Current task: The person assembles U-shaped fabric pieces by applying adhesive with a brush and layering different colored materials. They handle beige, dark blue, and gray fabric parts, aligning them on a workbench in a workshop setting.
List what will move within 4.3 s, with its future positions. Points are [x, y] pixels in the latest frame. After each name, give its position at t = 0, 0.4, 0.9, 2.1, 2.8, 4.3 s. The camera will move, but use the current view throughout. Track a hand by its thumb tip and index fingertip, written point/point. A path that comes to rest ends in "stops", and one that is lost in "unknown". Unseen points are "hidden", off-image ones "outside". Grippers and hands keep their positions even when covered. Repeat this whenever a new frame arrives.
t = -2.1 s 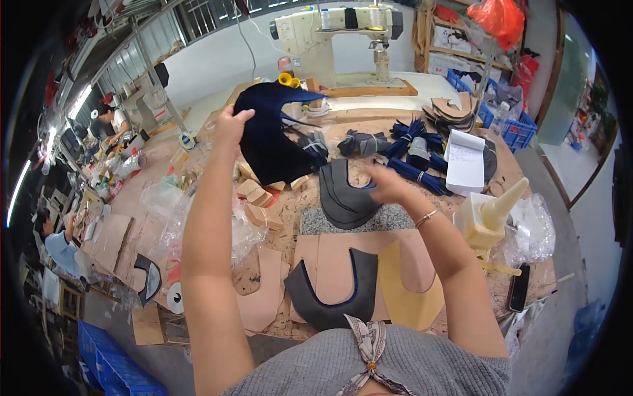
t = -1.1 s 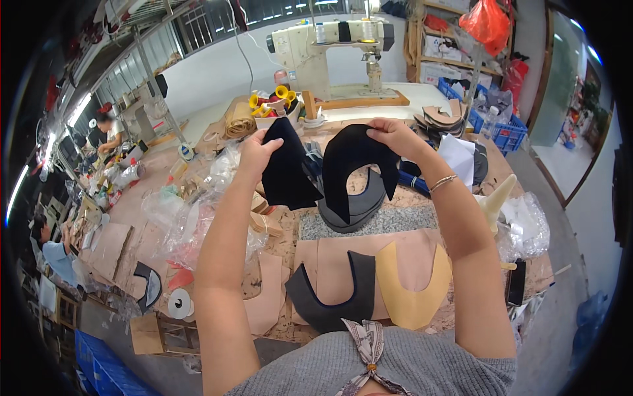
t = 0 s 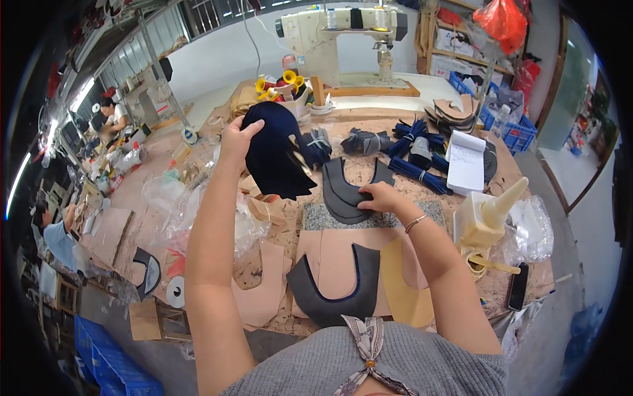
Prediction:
bunch of dark blue and gray U-shaped fabric pieces: [272, 148] [275, 158] [280, 161] [282, 160] [311, 89] [357, 190]
dark blue U-shaped fabric piece with gray backing: [351, 196] [350, 201] [347, 193] [353, 169] hidden hidden
left hand: [263, 122]/[261, 116] [266, 130]/[266, 125] [274, 136]/[273, 131] [275, 139]/[274, 132] [310, 119]/[308, 110] [371, 289]/[375, 267]
right hand: [361, 204]/[361, 189] [360, 191]/[359, 174] [360, 192]/[364, 188] [371, 165]/[371, 165] [395, 238]/[387, 225] [521, 281]/[523, 280]

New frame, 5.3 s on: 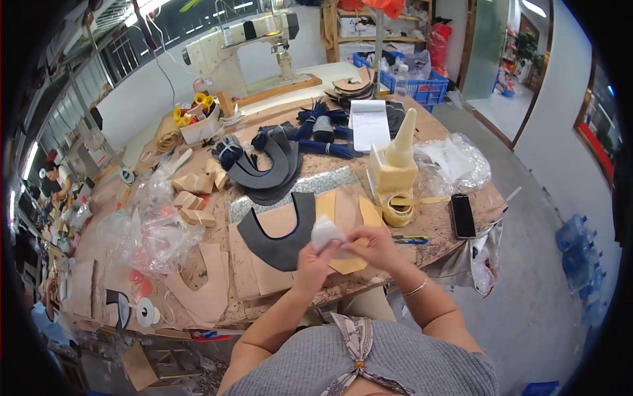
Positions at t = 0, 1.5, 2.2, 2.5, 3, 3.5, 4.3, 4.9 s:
translucent white crescent reinforcement piece: [327, 235] [239, 232] [243, 224] stops
yellow-handled glue brush: [422, 201] [438, 160] [348, 219] [304, 246] [292, 261] [272, 258] [282, 268] [295, 264]
left hand: [330, 244]/[335, 238] [222, 236]/[239, 229] [226, 228]/[244, 221] [231, 228]/[247, 222] [229, 229]/[245, 221] stops
right hand: [350, 243]/[349, 235] [443, 177]/[443, 171] [367, 229]/[364, 225] [327, 251]/[329, 249] [325, 262]/[321, 260] [307, 258]/[301, 255] [319, 267]/[314, 263] [341, 256]/[336, 253]

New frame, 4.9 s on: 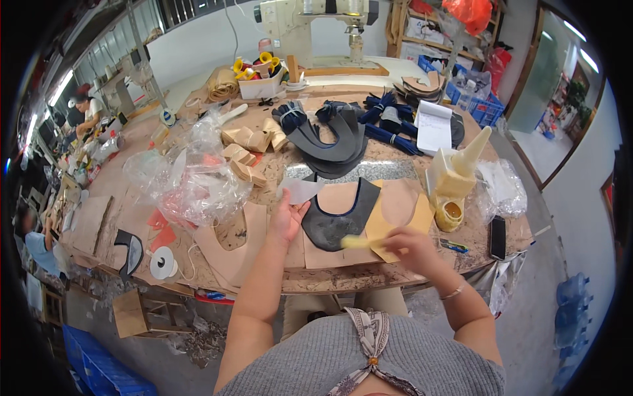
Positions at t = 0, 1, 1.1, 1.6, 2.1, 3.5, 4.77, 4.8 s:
translucent white crescent reinforcement piece: [301, 191] [331, 238] [327, 228] [329, 231] stops
yellow-handled glue brush: [366, 243] [465, 209] [465, 209] [465, 209] [465, 209] [468, 219] [477, 233] [478, 230]
left hand: [282, 188]/[293, 184] [337, 244]/[335, 232] [320, 229]/[306, 205] [312, 218]/[301, 198] [313, 223]/[301, 200] [359, 243]/[341, 214] [310, 226]/[305, 214] [310, 226]/[305, 214]
right hand: [395, 245]/[392, 241] [355, 233]/[356, 218] [348, 225]/[348, 210] [348, 222]/[355, 207] [346, 227]/[354, 209] [469, 227]/[472, 225] [480, 236]/[474, 241] [483, 233]/[476, 239]

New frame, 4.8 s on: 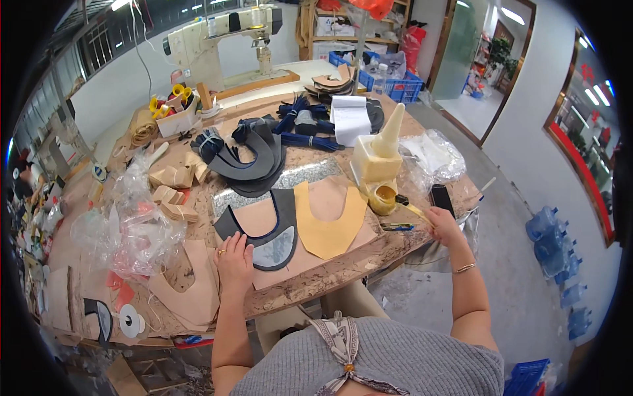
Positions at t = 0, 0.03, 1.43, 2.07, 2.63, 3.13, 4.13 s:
yellow-handled glue brush: [415, 210] [415, 207] [256, 258] [248, 258] [293, 230] [266, 255] [403, 196]
left hand: [250, 248]/[243, 238] [250, 248]/[243, 238] [238, 245]/[242, 237] [240, 244]/[244, 236] [239, 246]/[243, 237] [238, 246]/[242, 237] [232, 248]/[238, 241]
right hand: [423, 210]/[419, 217] [426, 207]/[421, 214] [292, 261]/[282, 255] [290, 259]/[275, 254] [322, 240]/[313, 234] [300, 263]/[287, 258] [414, 210]/[416, 205]

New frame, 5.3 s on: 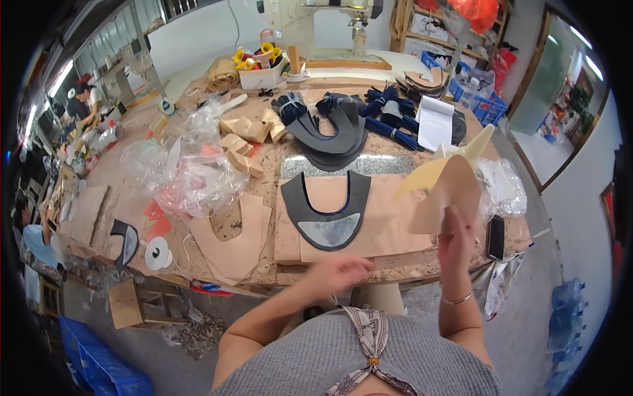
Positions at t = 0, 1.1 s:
beige U-shaped lining with yellow backing: [447, 195] [336, 185]
left hand: [355, 276]/[363, 260] [310, 177]/[308, 156]
right hand: [450, 212]/[454, 199] [376, 179]/[375, 172]

